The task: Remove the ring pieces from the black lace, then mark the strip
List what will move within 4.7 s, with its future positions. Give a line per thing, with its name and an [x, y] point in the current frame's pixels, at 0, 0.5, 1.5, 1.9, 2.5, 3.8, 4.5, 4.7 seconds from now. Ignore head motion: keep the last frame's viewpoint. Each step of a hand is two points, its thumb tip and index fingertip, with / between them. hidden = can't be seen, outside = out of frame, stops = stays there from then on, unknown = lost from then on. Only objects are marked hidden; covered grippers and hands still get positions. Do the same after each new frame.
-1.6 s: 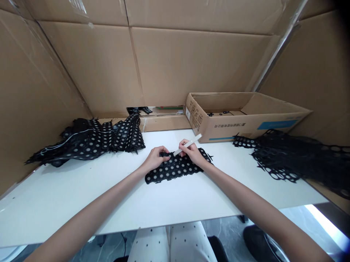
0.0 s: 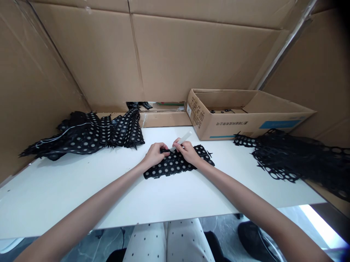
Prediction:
black perforated lace strip: [178, 162] [177, 162] [172, 164] stops
white marking pen: [182, 140] [182, 143] [185, 141] [185, 142] [184, 142] [184, 141] [189, 141] [189, 141]
left hand: [169, 152]/[169, 152] [170, 152]/[169, 152] [169, 153]/[165, 155] [170, 155]/[162, 158] [169, 153]/[167, 156] [169, 152]/[167, 154] [168, 154]/[164, 155] [170, 153]/[169, 152]

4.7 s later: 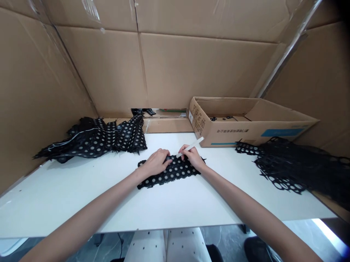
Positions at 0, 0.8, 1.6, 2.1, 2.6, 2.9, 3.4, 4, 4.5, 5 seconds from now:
white marking pen: [190, 147] [186, 149] [192, 148] [192, 154] [190, 155] [198, 149] [196, 150] [197, 151] [193, 146] [193, 148]
left hand: [171, 159]/[170, 158] [171, 158]/[169, 158] [173, 156]/[172, 158] [172, 156]/[172, 157] [172, 155]/[171, 157] [173, 157]/[175, 157] [178, 156]/[177, 157] stops
right hand: [182, 151]/[180, 154] [182, 153]/[180, 154] [185, 146]/[180, 154] [182, 152]/[186, 155] [182, 153]/[181, 156] [191, 149]/[189, 152] [189, 148]/[190, 151] [188, 149]/[190, 153] [184, 146]/[188, 152] [183, 147]/[189, 154]

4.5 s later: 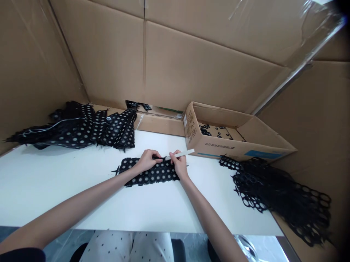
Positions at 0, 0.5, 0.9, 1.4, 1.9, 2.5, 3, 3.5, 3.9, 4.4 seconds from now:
white marking pen: [180, 154] [179, 156] [180, 156] [186, 154] [184, 153] [184, 151] [180, 152] [180, 151] [180, 151] [189, 149]
left hand: [163, 160]/[162, 160] [162, 160]/[161, 160] [162, 159]/[161, 159] [162, 159]/[161, 160] [166, 161]/[165, 158] [168, 160]/[165, 158] [168, 159]/[164, 159] stops
right hand: [171, 152]/[173, 159] [170, 154]/[174, 161] [171, 154]/[174, 160] [177, 151]/[180, 158] [174, 152]/[177, 157] [176, 152]/[175, 157] [172, 153]/[171, 156] [175, 151]/[174, 158] [175, 151]/[174, 158] [182, 149]/[180, 156]

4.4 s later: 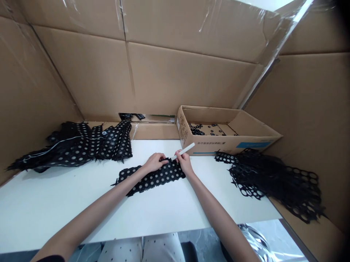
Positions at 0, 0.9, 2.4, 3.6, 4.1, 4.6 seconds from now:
right hand: [177, 151]/[176, 158] [172, 154]/[171, 157] [179, 150]/[179, 157] [185, 150]/[185, 158] [182, 151]/[183, 156] [181, 152]/[183, 158]

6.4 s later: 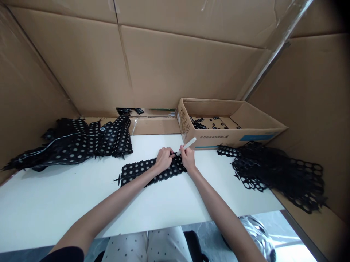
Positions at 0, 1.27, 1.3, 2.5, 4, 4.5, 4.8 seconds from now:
white marking pen: [186, 146] [188, 147] [188, 147] [194, 146] [190, 144] [185, 155] [178, 164]
left hand: [174, 154]/[173, 154] [174, 154]/[174, 154] [174, 154]/[174, 154] [179, 154]/[177, 154] [179, 152]/[179, 151] [141, 180]/[142, 164] [146, 180]/[149, 160]
right hand: [182, 146]/[180, 151] [183, 147]/[181, 154] [182, 147]/[181, 154] [186, 147]/[185, 151] [187, 146]/[186, 150] [178, 152]/[173, 150] [168, 167]/[169, 163]

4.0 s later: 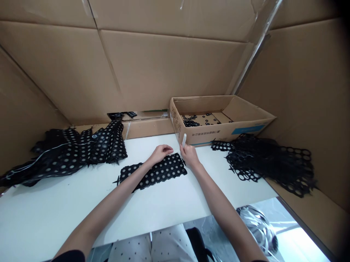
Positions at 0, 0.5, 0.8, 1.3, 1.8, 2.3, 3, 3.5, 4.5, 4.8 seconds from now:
black perforated lace strip: [155, 172] [154, 173] [153, 173] [171, 166] [170, 163] stops
white marking pen: [184, 143] [179, 154] [173, 163] [183, 162] [168, 154] [164, 156] [160, 159] [158, 164] [165, 157] [164, 158]
left hand: [173, 151]/[173, 150] [137, 184]/[137, 168] [142, 183]/[144, 162] [146, 171]/[149, 157] [144, 163]/[146, 154] [144, 161]/[147, 157] [144, 162]/[146, 158] [143, 162]/[143, 158] [138, 167]/[146, 164] [140, 170]/[146, 168]
right hand: [181, 145]/[180, 148] [171, 152]/[167, 151] [163, 168]/[164, 163] [178, 158]/[177, 156] [159, 153]/[159, 157] [160, 154]/[157, 159] [156, 157]/[153, 160] [150, 165]/[147, 167] [160, 157]/[157, 162] [158, 157]/[156, 161]

